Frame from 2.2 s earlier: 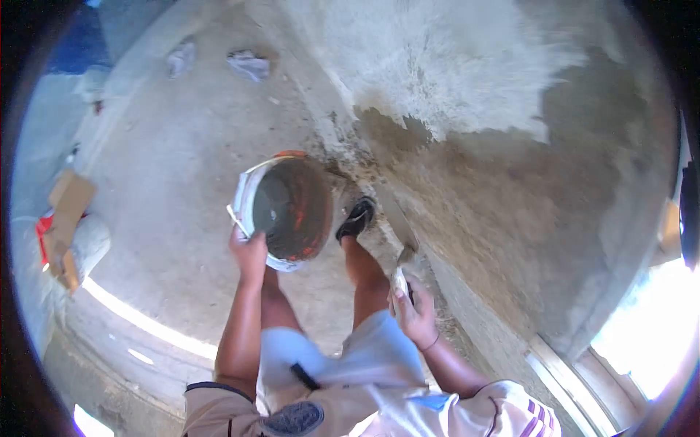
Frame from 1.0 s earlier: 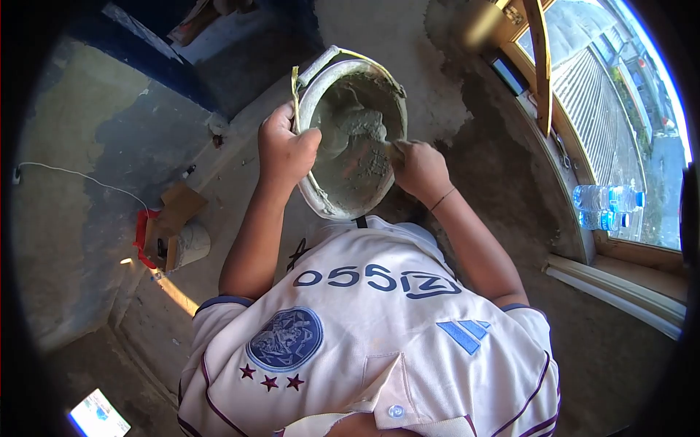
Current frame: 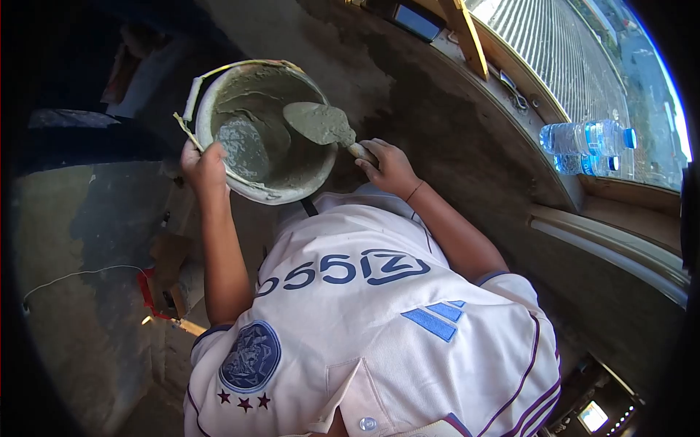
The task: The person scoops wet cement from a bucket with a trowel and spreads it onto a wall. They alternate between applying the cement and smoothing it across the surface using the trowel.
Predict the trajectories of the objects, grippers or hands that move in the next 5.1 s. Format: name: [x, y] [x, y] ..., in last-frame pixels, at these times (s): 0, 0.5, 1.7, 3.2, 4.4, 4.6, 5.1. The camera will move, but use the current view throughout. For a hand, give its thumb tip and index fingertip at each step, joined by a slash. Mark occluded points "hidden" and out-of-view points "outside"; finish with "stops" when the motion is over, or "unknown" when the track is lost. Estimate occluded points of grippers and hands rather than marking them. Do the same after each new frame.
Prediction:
cement bucket: [266, 133] [253, 131] [229, 163] [232, 159] stops
trowel: [328, 128] [386, 131] [419, 133] [418, 140] [420, 137] [419, 141] [417, 146]
left hand: [218, 145]/[213, 128] [208, 156]/[196, 144] [194, 185]/[186, 183] [197, 178]/[191, 180] [199, 176]/[190, 178] stops
right hand: [361, 163]/[362, 148] [395, 158]/[400, 149] [424, 155]/[425, 153] [424, 167]/[425, 162] [427, 167]/[428, 163] [426, 166]/[427, 163] [423, 171]/[425, 168]

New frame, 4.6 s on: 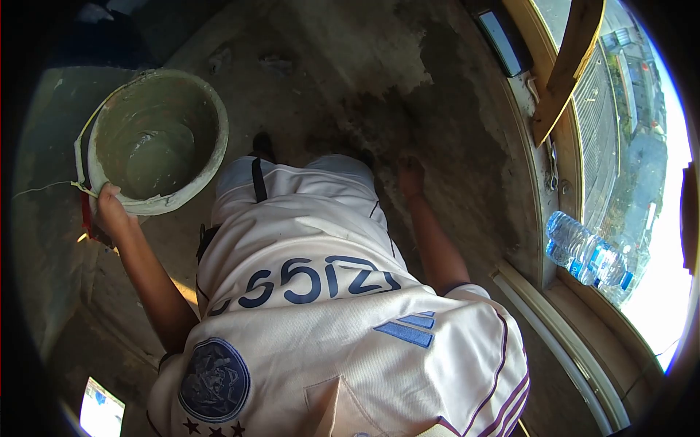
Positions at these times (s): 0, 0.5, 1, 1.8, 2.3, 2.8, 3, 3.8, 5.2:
trowel: [405, 129] [400, 134] [399, 129] [399, 123] [394, 115] [394, 107] [396, 106] [391, 105] [405, 106]
right hand: [402, 162]/[404, 158] [397, 166]/[400, 162] [400, 161]/[404, 158] [396, 160]/[399, 155] [388, 153]/[392, 149] [389, 145]/[394, 143] [393, 137]/[392, 138] [383, 140]/[390, 138] [404, 145]/[405, 140]

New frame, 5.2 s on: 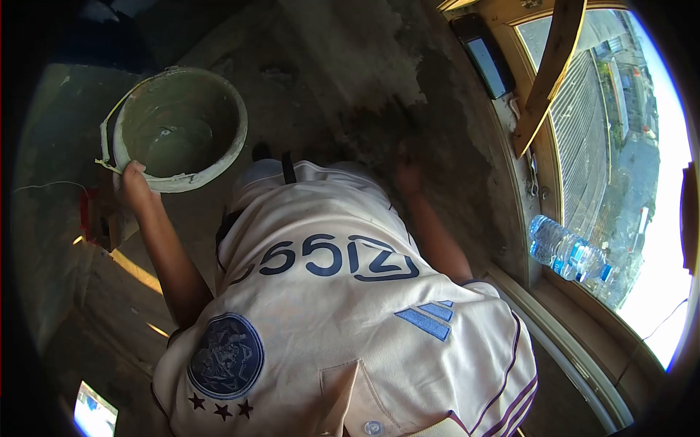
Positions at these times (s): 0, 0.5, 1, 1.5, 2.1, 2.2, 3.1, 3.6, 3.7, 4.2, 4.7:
trowel: [404, 120] [402, 112] [272, 126] [225, 92] [195, 76] [200, 75] [375, 125] [406, 130] stops
left hand: [138, 163]/[131, 153] [139, 164]/[131, 150] [132, 144]/[129, 128] [117, 146]/[116, 132] [124, 144]/[124, 113] [126, 140]/[127, 110] [130, 160]/[125, 142] [134, 168]/[130, 154] stops
right hand: [402, 155]/[402, 152] [397, 146]/[401, 140] [315, 169]/[314, 151] [267, 129]/[277, 127] [258, 118]/[263, 90] [264, 118]/[268, 88] [381, 167]/[388, 157] [405, 158]/[412, 153] stops

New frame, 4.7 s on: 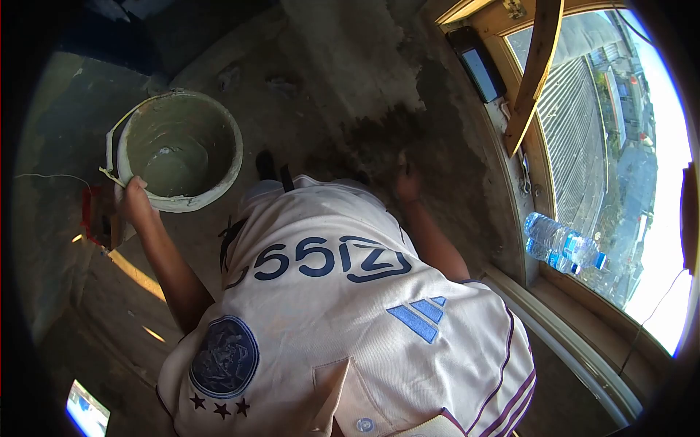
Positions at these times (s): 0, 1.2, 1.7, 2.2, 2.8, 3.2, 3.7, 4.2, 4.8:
trowel: [400, 133] [402, 140] [404, 148] [407, 144] [403, 137] [403, 120] [402, 119] [400, 126] [401, 126]

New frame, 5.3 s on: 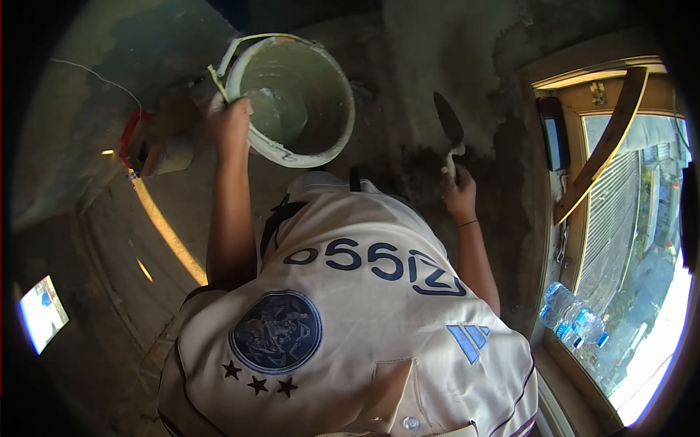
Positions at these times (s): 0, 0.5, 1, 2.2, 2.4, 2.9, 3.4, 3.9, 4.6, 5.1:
cement bucket: [291, 102] [308, 98] [340, 103] [391, 110] [394, 110] [398, 116] [378, 132] [381, 128] [406, 121] [424, 131]
trowel: [451, 127] [399, 61] outside [422, 51] [433, 49] [435, 48] [410, 57] [389, 33] [406, 6] [447, 7]
left hand: [245, 103]/[245, 86] [267, 88]/[272, 77] [314, 72]/[314, 55] [250, 206]/[251, 205] [240, 217]/[239, 216] [254, 226]/[257, 206] [254, 241]/[251, 214] [342, 108]/[323, 60] [386, 84]/[361, 30] [400, 79]/[382, 54]
right hand: [443, 170]/[446, 173] [400, 126]/[407, 136] [366, 13]/[370, 18] [439, 76]/[442, 91] [451, 76]/[449, 94] [439, 78]/[437, 93] [422, 85]/[422, 100] [416, 72]/[416, 86] [443, 75]/[435, 69] [471, 65]/[465, 65]

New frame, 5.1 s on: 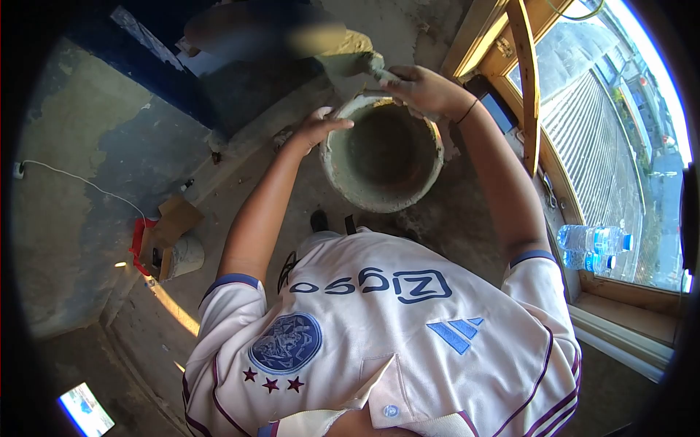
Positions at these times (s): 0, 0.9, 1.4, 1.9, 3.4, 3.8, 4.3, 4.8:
cement bucket: [382, 152] [328, 127] [335, 117] [335, 116] [345, 115] [338, 126] [317, 147] [265, 164]
trowel: [352, 55] [365, 124] [346, 95] [344, 87] [347, 80] [352, 85] [392, 118] [430, 181]
left hand: [350, 122]/[333, 109] [295, 100]/[290, 96] [295, 86]/[291, 80] [296, 84]/[291, 80] [302, 90]/[309, 70] [298, 94]/[305, 78] [269, 119]/[276, 104] [230, 167]/[224, 160]
right hand: [383, 86]/[385, 88] [400, 158]/[404, 152] [390, 114]/[376, 106] [391, 120]/[382, 116] [400, 110]/[403, 94] [410, 110]/[413, 91] [430, 154]/[438, 138] [437, 213]/[443, 206]

